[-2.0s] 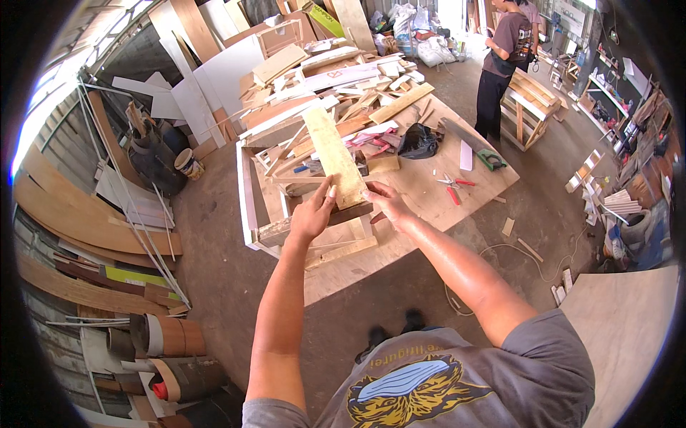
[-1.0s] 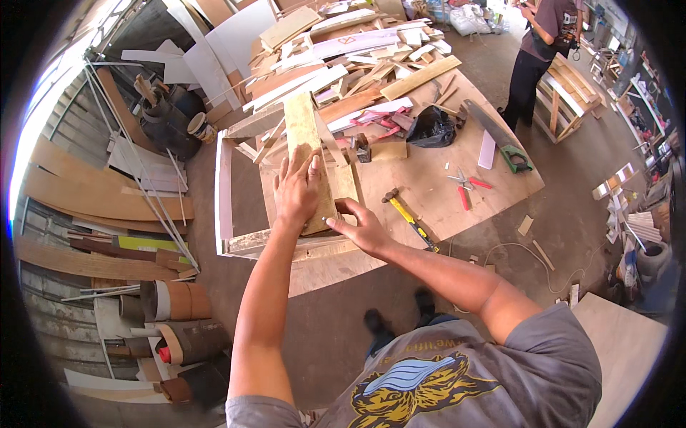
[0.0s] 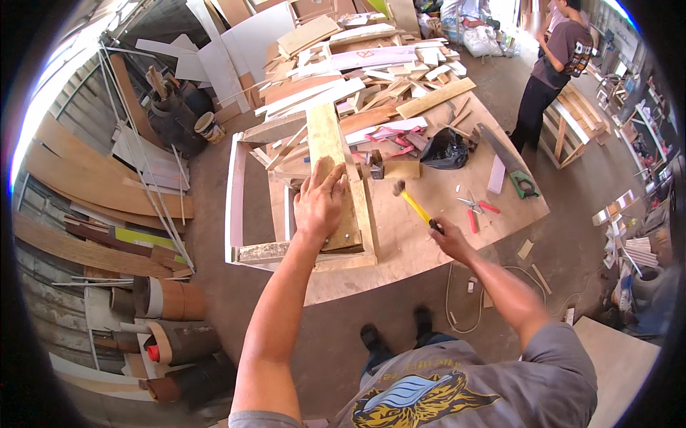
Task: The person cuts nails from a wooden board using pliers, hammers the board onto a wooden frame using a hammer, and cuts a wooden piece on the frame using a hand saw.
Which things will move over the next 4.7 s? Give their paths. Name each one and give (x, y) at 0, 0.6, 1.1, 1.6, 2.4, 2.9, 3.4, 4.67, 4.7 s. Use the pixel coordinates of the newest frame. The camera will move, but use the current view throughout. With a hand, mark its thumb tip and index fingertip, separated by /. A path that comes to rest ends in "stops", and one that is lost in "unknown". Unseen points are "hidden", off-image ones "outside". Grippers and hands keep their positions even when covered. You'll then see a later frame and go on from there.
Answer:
yellow-handled hammer: (418, 208) (402, 234) (412, 223) (413, 242) (408, 238) (421, 233) (404, 242) (404, 238) (407, 236)
left hand: (343, 183)/(341, 166) (349, 180)/(349, 163) (354, 180)/(355, 161) stops
right hand: (431, 233)/(435, 227) (437, 257)/(418, 233) (444, 253)/(426, 229) (445, 270)/(430, 243) (444, 269)/(428, 242) (446, 273)/(434, 247) (440, 275)/(424, 246) stops

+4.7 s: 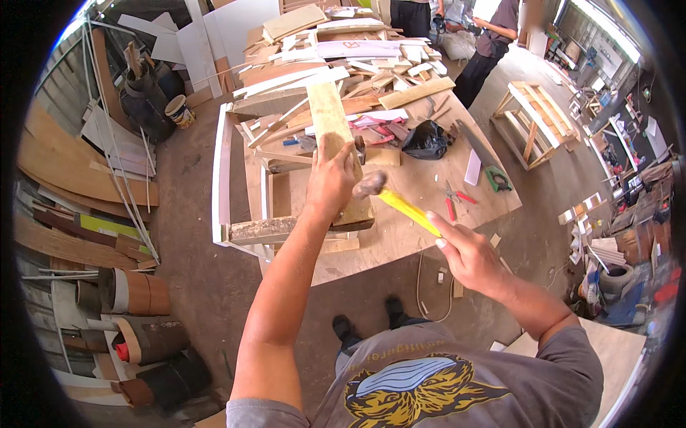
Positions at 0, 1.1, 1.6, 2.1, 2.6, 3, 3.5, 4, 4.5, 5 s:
yellow-handled hammer: (408, 211) (398, 227) (387, 235) (403, 222) (387, 234) (384, 230) (376, 238) (399, 216) (378, 228) (376, 234)
left hand: (350, 159)/(351, 144) (364, 158)/(366, 142) (369, 164)/(369, 143) (366, 161)/(366, 145) (362, 157)/(364, 143) (362, 166)/(360, 144) (359, 163)/(361, 143) (353, 162)/(360, 147) stops
right hand: (438, 246)/(427, 215) (424, 265)/(416, 229) (411, 273)/(406, 240) (415, 273)/(417, 239) (409, 273)/(407, 239) (406, 274)/(403, 239) (408, 275)/(405, 239) (405, 272)/(404, 235) (403, 275)/(394, 239) (402, 276)/(396, 242)

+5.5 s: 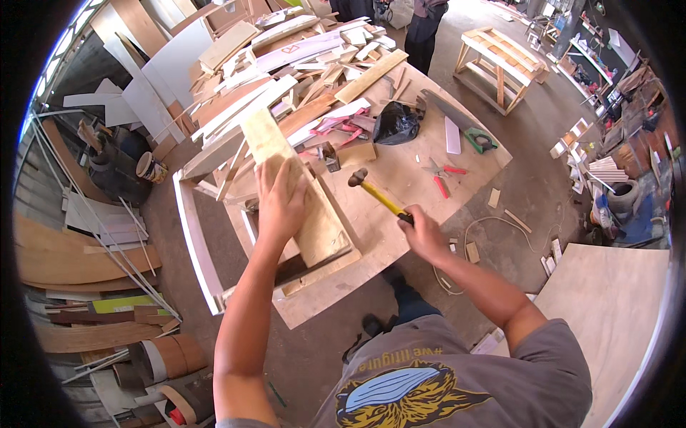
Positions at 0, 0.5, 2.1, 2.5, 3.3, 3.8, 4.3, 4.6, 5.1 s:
wooden frame with white slats: (263, 219) (263, 219) (268, 212) (281, 205) (275, 213) (278, 213) (276, 213) stops
yellow-handled hammer: (384, 199) (386, 206) (398, 221) stops
pale wooden board: (293, 187) (289, 186) (326, 272) (328, 265) (315, 274) stops
left hand: (304, 180)/(288, 160) (269, 205)/(248, 189) (265, 273)/(259, 226) (285, 267)/(285, 222) (242, 244)/(214, 233) (230, 244)/(213, 229) (223, 240)/(211, 228) (222, 236)/(209, 223) (223, 265)/(215, 255)
right hand: (402, 222)/(409, 213) (397, 216)/(397, 210) (333, 268)/(321, 281) (331, 267)/(327, 268) (347, 176)/(340, 157) (358, 190)/(351, 168) (348, 193)/(342, 170) (348, 195)/(344, 171) (338, 199)/(336, 169)

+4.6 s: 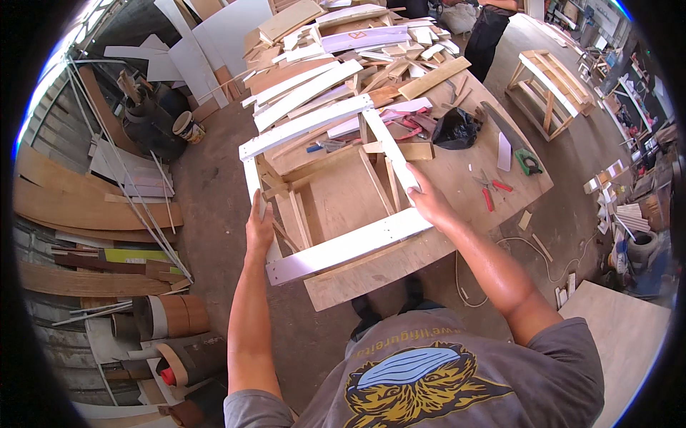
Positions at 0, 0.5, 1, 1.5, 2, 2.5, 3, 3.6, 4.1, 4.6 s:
wooden frame with white slats: (332, 193) (330, 193) (339, 201) (331, 204) (334, 200) (334, 190) (316, 191) (339, 194) (347, 209) (347, 206)
pale wooden board: (359, 260) (357, 261) (359, 264) (350, 275) (357, 269) (357, 264) (333, 238) (304, 124) (313, 150) (318, 149)
left hand: (270, 206)/(257, 191) (266, 236)/(257, 224) (276, 235)/(269, 225) (274, 234)/(258, 219) (276, 235)/(257, 220) (252, 198)/(262, 202) (231, 183)/(246, 185) (254, 277)/(270, 250) (270, 291)/(292, 270) (249, 194)/(261, 196)
right hand: (409, 190)/(408, 165) (399, 191)/(401, 162) (412, 182)/(412, 171) (418, 190)/(421, 181) (419, 192)/(422, 187) (384, 140)/(386, 148) (393, 128)/(391, 140) (456, 186)/(437, 184) (454, 205)/(447, 203) (395, 112)/(398, 115)

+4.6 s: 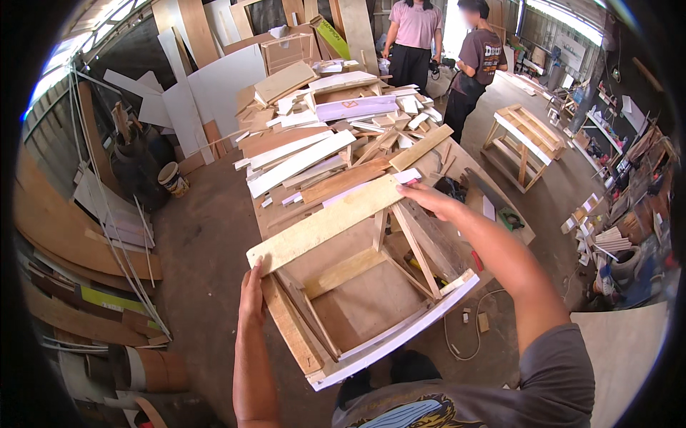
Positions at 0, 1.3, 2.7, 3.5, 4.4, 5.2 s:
wooden frame with white slats: (356, 278) (335, 280) (344, 295) (343, 274) (349, 318) (330, 268)
pale wooden board: (327, 223) (354, 329) (363, 338) (362, 323) (315, 237) (341, 301)
left hand: (257, 264)/(266, 266) (299, 358)/(266, 328) (311, 356)/(271, 336) (302, 350)/(293, 337) (230, 284)/(254, 283) (273, 321)/(270, 312)
right hand: (401, 188)/(400, 189) (425, 307)/(421, 257) (396, 285)/(405, 251) (433, 279)/(425, 273) (403, 206)/(395, 202) (397, 242)/(389, 238)

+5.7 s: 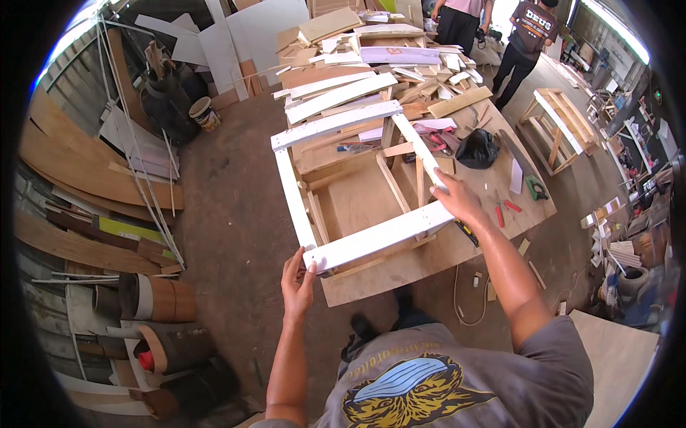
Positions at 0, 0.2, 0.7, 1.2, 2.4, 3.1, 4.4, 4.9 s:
wooden frame with white slats: (360, 190) (358, 191) (362, 193) (362, 193) (360, 185) (371, 176) (375, 192) (374, 192)
pale wooden board: (381, 258) (380, 259) (384, 262) (386, 261) hidden (351, 107) (358, 131) (358, 138)
left hand: (310, 264)/(301, 248) (306, 261)/(296, 244) (301, 261)/(296, 245) (296, 258)/(295, 244) (270, 168)/(283, 170) (275, 230)/(284, 215) (282, 133)/(286, 140) (276, 145)/(281, 147)
right hand: (433, 189)/(438, 169) (426, 181)/(432, 164) (428, 181)/(434, 167) (432, 185)/(434, 170) (408, 132)/(407, 143) (460, 188)/(451, 184) (420, 104)/(413, 109) (423, 103)/(408, 113)

